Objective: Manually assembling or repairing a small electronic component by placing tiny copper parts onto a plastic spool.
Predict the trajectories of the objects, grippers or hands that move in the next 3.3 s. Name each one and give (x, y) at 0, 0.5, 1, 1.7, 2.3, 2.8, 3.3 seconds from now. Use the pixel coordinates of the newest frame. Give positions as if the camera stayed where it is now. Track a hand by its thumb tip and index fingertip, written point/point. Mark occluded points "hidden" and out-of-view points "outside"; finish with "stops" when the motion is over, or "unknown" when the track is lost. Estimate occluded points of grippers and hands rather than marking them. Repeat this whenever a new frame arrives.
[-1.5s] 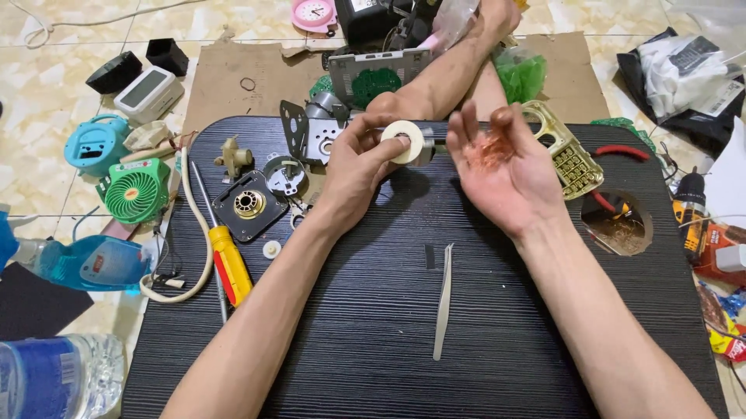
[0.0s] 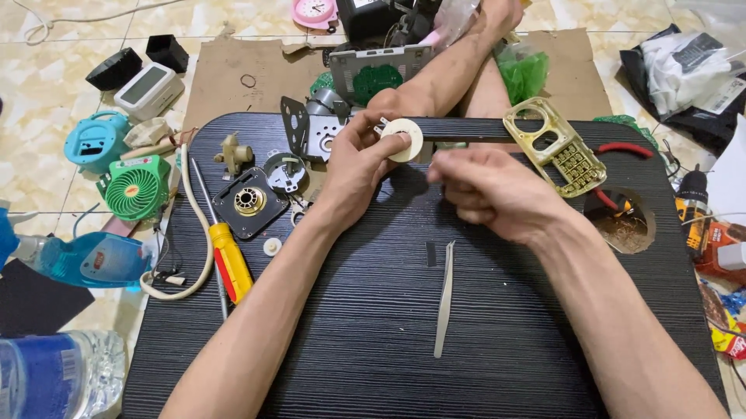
right hand: (437, 155)/(434, 179) (517, 99)/(497, 112) (470, 131)/(459, 162) (442, 167)/(445, 186) (468, 114)/(454, 123) (530, 97)/(517, 98) (496, 100)/(476, 113)

